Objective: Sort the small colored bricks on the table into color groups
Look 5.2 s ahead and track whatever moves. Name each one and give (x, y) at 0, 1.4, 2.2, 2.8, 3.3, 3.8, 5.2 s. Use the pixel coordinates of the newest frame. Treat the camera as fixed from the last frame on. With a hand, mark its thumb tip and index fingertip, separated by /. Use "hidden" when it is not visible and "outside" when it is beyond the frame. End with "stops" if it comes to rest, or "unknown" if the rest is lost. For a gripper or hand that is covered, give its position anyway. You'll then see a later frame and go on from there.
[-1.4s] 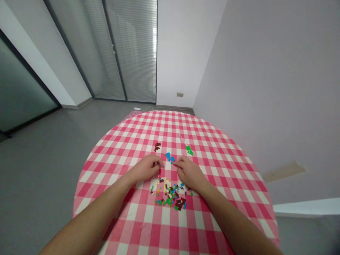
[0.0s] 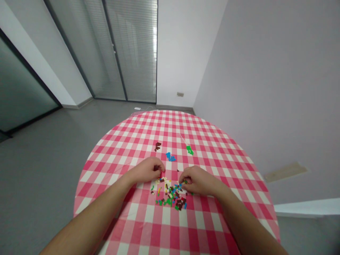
small blue brick: (181, 185) (181, 163) (177, 164) (174, 161) (174, 160) (174, 160) hidden
left hand: (157, 173)/(164, 174) (157, 173)/(164, 174) (156, 173)/(164, 174) (157, 173)/(164, 174) (157, 175)/(160, 178) stops
right hand: (187, 186)/(181, 188) (185, 166)/(183, 165) (184, 167)/(178, 167) (181, 167)/(173, 163) (179, 179)/(174, 180) (179, 186)/(171, 188) (181, 185)/(178, 188)

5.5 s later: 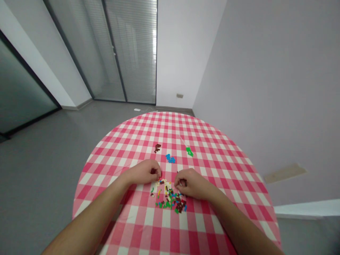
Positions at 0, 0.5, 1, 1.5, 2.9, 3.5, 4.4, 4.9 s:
small blue brick: (175, 187) (181, 164) (180, 164) (178, 167) (175, 163) (173, 162) (172, 161) hidden
right hand: (182, 186)/(177, 189) (183, 165)/(182, 164) (184, 166)/(183, 165) (182, 167)/(179, 167) (180, 168)/(173, 166) (179, 170)/(171, 171) (187, 193)/(178, 195) (189, 186)/(177, 190)

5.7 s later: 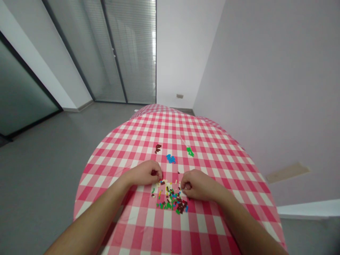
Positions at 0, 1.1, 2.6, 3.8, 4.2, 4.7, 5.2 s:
small blue brick: (181, 189) (181, 166) (175, 163) (173, 161) hidden hidden hidden
small blue brick: hidden hidden hidden (179, 194) (183, 164) (180, 167) (175, 165)
right hand: (189, 189)/(184, 193) (184, 167)/(182, 168) (182, 167)/(176, 164) (186, 191)/(179, 196) (186, 166)/(184, 167) (185, 168)/(182, 169) (181, 168)/(175, 166)

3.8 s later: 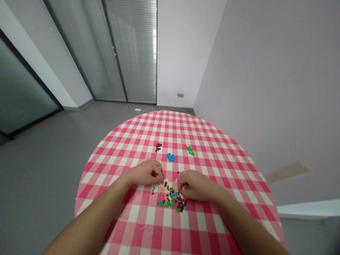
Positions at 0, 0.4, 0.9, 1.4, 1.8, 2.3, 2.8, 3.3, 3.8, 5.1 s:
small blue brick: (179, 193) (184, 163) (180, 166) (175, 165) (173, 162) (173, 160) hidden hidden hidden hidden
small blue brick: hidden hidden hidden hidden hidden (188, 178) (185, 180) (184, 172) (179, 169) (172, 163)
right hand: (186, 190)/(179, 194) (186, 165)/(184, 166) (186, 167)/(182, 168) (181, 167)/(176, 165) (180, 167)/(174, 164) (194, 178)/(187, 179) (190, 179)/(185, 182) (187, 172)/(185, 174) (183, 170)/(179, 169) (181, 169)/(174, 166)

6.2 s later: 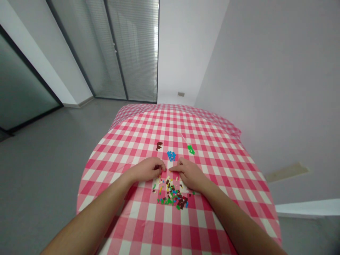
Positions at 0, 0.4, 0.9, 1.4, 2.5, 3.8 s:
small blue brick: hidden hidden (163, 182) (180, 163) (175, 160) (175, 159)
left hand: (158, 172)/(165, 173) (160, 172)/(165, 174) (159, 171)/(164, 174) (159, 171)/(164, 174) (159, 172)/(164, 174) (162, 181)/(164, 184)
right hand: (180, 170)/(169, 170) (171, 179)/(168, 180) (165, 183)/(165, 187) (180, 163)/(177, 164) (179, 166)/(175, 164) (190, 203)/(184, 209)

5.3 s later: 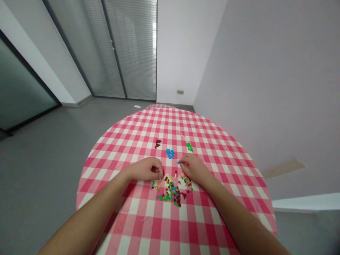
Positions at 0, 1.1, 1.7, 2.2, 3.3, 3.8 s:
right hand: (182, 164)/(178, 164) (181, 160)/(175, 155) (183, 165)/(174, 157) (182, 165)/(173, 154) (178, 188)/(178, 189) (185, 185)/(180, 187)

